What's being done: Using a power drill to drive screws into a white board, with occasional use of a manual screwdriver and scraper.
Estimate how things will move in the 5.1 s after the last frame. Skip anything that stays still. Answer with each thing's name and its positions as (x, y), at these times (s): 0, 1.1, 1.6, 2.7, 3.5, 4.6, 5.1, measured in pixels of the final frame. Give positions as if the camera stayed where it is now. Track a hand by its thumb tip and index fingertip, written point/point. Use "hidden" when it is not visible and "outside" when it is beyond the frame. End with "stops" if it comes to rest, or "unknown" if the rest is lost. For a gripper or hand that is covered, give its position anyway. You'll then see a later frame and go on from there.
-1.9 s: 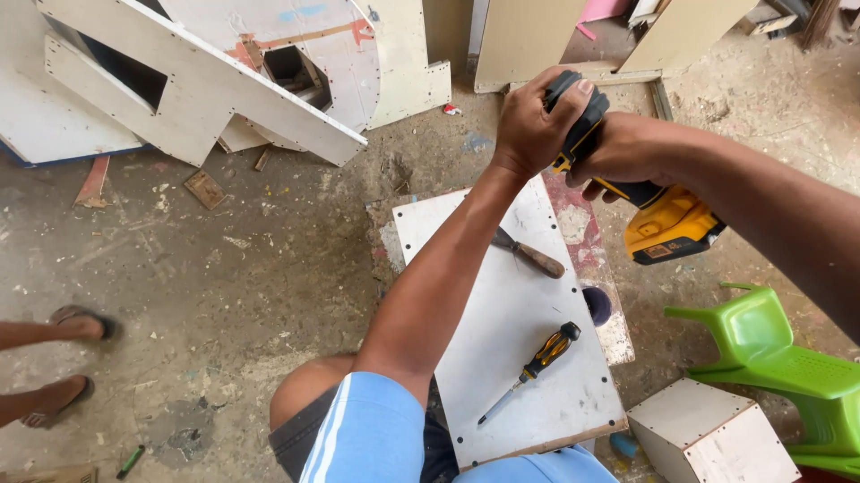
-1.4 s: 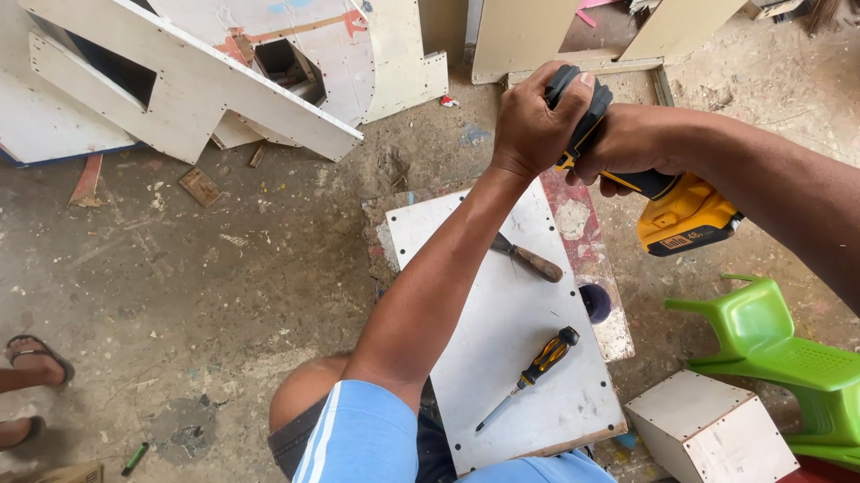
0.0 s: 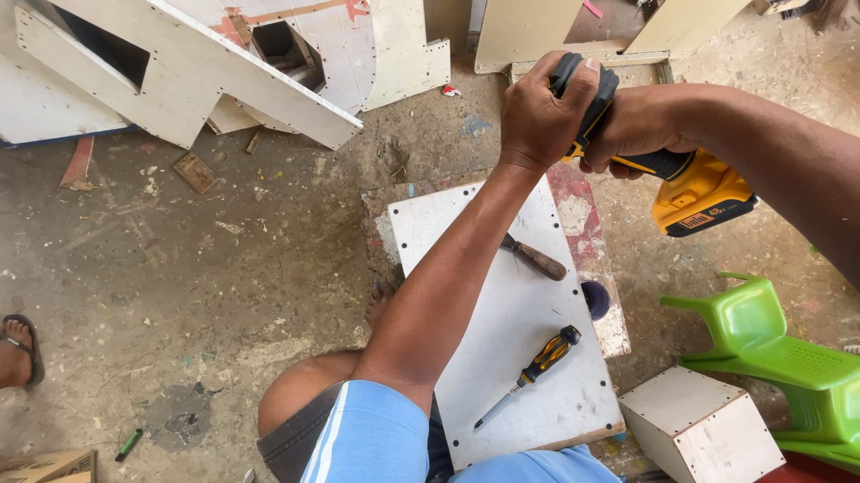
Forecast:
yellow and black cordless drill: (653, 158) (644, 156) (642, 157) (638, 150) (635, 144) (643, 140) (493, 285)
left hand: (587, 65)/(581, 81) (575, 66)/(571, 87) (570, 71)/(568, 86) (566, 74)/(563, 83) (564, 77)/(560, 85) (599, 81)/(567, 91) (420, 211)/(412, 266)
right hand: (595, 171)/(613, 166) (589, 169)/(607, 166) (574, 175)/(583, 170) (586, 162)/(588, 163) (595, 160)/(607, 161) (585, 172)/(588, 106) (533, 380)/(520, 342)

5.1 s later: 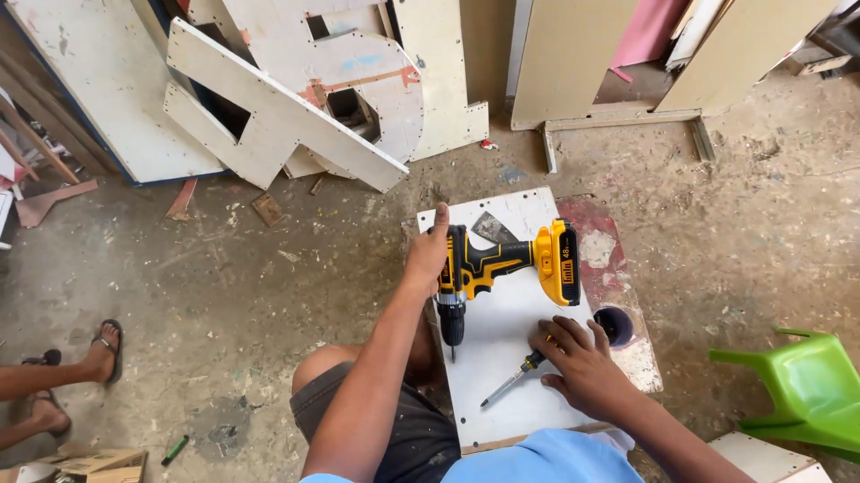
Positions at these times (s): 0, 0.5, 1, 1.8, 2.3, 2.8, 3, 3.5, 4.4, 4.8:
yellow and black cordless drill: (500, 264) (536, 317) stops
yellow and black screwdriver: (529, 365) (711, 250) (558, 164) (545, 153) (537, 158) (545, 142) stops
left hand: (443, 204)/(435, 250) (526, 247)/(502, 279) (515, 190)/(517, 177) (548, 171)/(550, 157) (551, 173)/(539, 160) (576, 149)/(558, 153) (570, 152)/(559, 163) (561, 158)/(539, 169) (562, 163)/(557, 167) (562, 157)/(548, 153)
right hand: (546, 379)/(533, 339) (719, 287)/(712, 253) (563, 157)/(569, 147) (542, 148)/(549, 143) (536, 149)/(541, 150) (522, 100)/(521, 101) (509, 106)/(513, 124) (527, 80)/(531, 110) (563, 70)/(548, 94) (516, 108)/(518, 127)

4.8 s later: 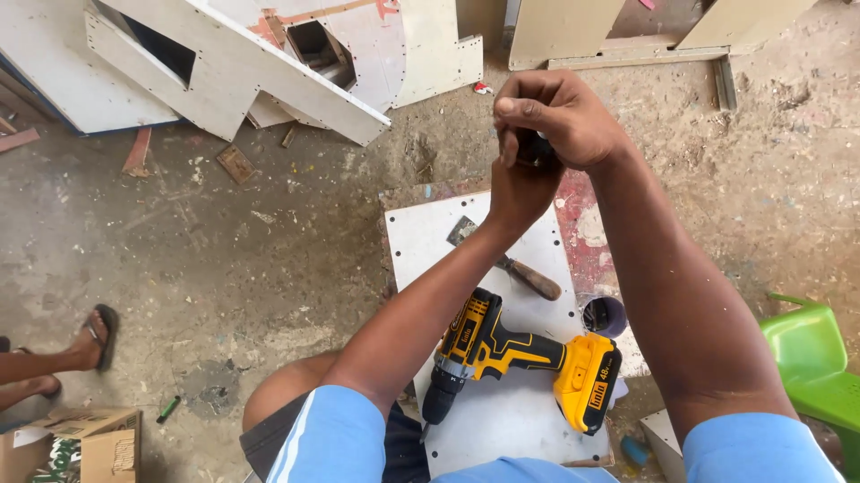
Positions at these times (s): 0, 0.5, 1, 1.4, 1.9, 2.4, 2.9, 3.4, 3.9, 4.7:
yellow and black cordless drill: (515, 350) (515, 350) (515, 350) (515, 350) (515, 350) (510, 348) (623, 377) (768, 459) (740, 470) outside
yellow and black screwdriver: (533, 148) (534, 146) (534, 144) (534, 143) (373, 204) (435, 247) (448, 262) (522, 321) (505, 385) (513, 392)
wooden-handled metal scraper: (508, 263) (508, 263) (508, 263) (508, 263) (508, 263) (508, 263) (508, 263) (507, 318) (513, 411) (533, 430)
left hand: (560, 153)/(542, 144) (561, 153)/(552, 169) (563, 159)/(560, 170) (563, 159)/(542, 171) (388, 217)/(382, 201) (442, 264)/(435, 232) (446, 274)/(454, 275) (527, 331)/(537, 325) (531, 414)/(527, 388) (564, 431)/(546, 366)
right hand: (496, 107)/(501, 128) (532, 60)/(527, 110) (561, 53)/(543, 104) (537, 65)/(532, 82) (498, 271)/(509, 239) (523, 382)/(540, 331) (632, 411)/(643, 368) (714, 442)/(730, 435) (748, 457)/(716, 425) outside/(767, 433)

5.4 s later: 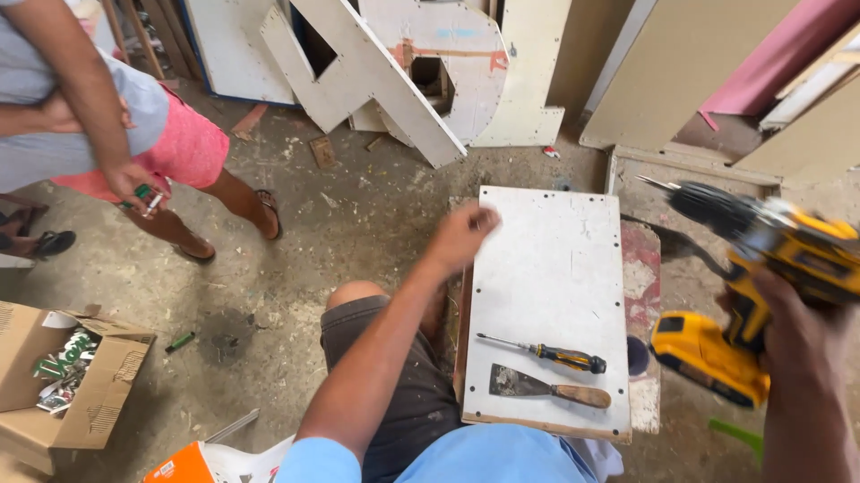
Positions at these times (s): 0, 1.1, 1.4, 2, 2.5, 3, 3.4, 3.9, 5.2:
yellow and black cordless drill: (752, 288) (655, 166) (654, 163) (653, 160) (650, 159) (646, 133) (642, 160) (648, 169) (645, 171)
left hand: (496, 220)/(499, 219) (620, 101)/(609, 125) (614, 101)/(604, 121) (609, 106)/(602, 115) (606, 100)/(602, 119) (605, 104)/(589, 114) (600, 101)/(604, 113) (592, 109)/(599, 110) (583, 105)/(590, 113)
right hand: (752, 267)/(777, 243) (596, 174)/(622, 162) (593, 175)/(621, 157) (583, 170)/(613, 159) (594, 176)/(619, 156) (595, 170)/(607, 163) (601, 175)/(606, 176) (598, 185)/(610, 187) (606, 182)/(615, 185)

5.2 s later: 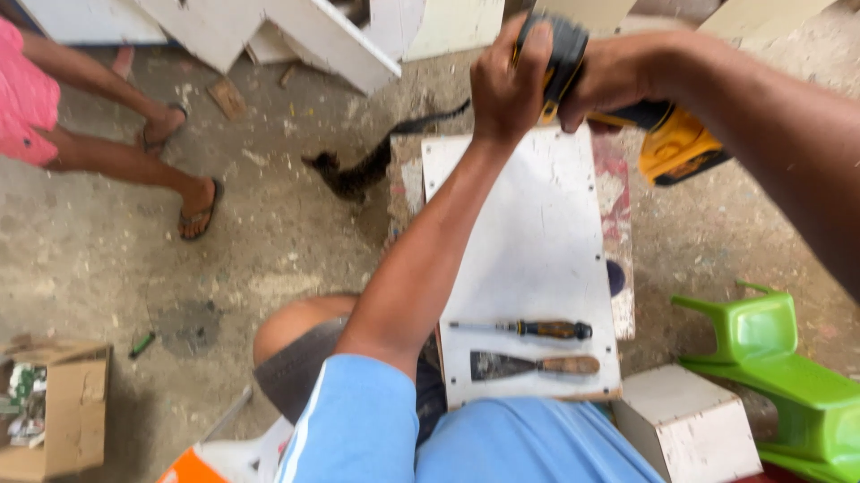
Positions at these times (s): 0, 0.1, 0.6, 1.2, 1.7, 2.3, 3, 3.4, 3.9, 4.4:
yellow and black cordless drill: (623, 110) (637, 101) (637, 100) (640, 99) (639, 100) (640, 98) stops
left hand: (537, 33)/(546, 35) (519, 77)/(527, 77) (501, 62)/(509, 63) (414, 201)/(426, 189) (520, 43)/(519, 52) (545, 20)/(536, 36) (545, 19)/(542, 46) (548, 13)/(555, 27) (548, 12)/(554, 23) (547, 5)/(554, 27)
right hand: (573, 125)/(585, 127) (575, 116)/(604, 121) (571, 120)/(582, 121) (573, 120)/(583, 117) (581, 114)/(570, 116) (580, 115)/(578, 111) (577, 121)/(592, 118) (576, 121)/(599, 121) stops

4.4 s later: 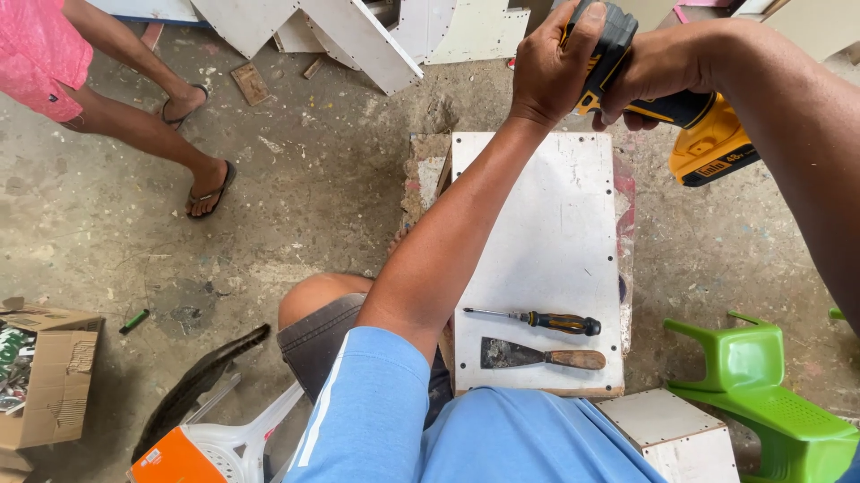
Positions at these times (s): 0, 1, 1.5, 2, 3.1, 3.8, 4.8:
yellow and black cordless drill: (671, 105) (741, 108) (809, 306) (823, 379) (767, 353) (639, 241) (590, 235)
left hand: (592, 10)/(592, 34) (548, 91)/(542, 85) (517, 134)/(517, 140) (511, 132)/(519, 137) (513, 116)/(503, 134) (446, 132)/(455, 142) (561, 236)/(542, 176)
right hand: (601, 124)/(624, 126) (696, 118)/(675, 88) (794, 305)/(763, 262) (821, 381)/(792, 340) (734, 346)/(732, 309) (624, 248)/(612, 228) (542, 329)/(546, 303)

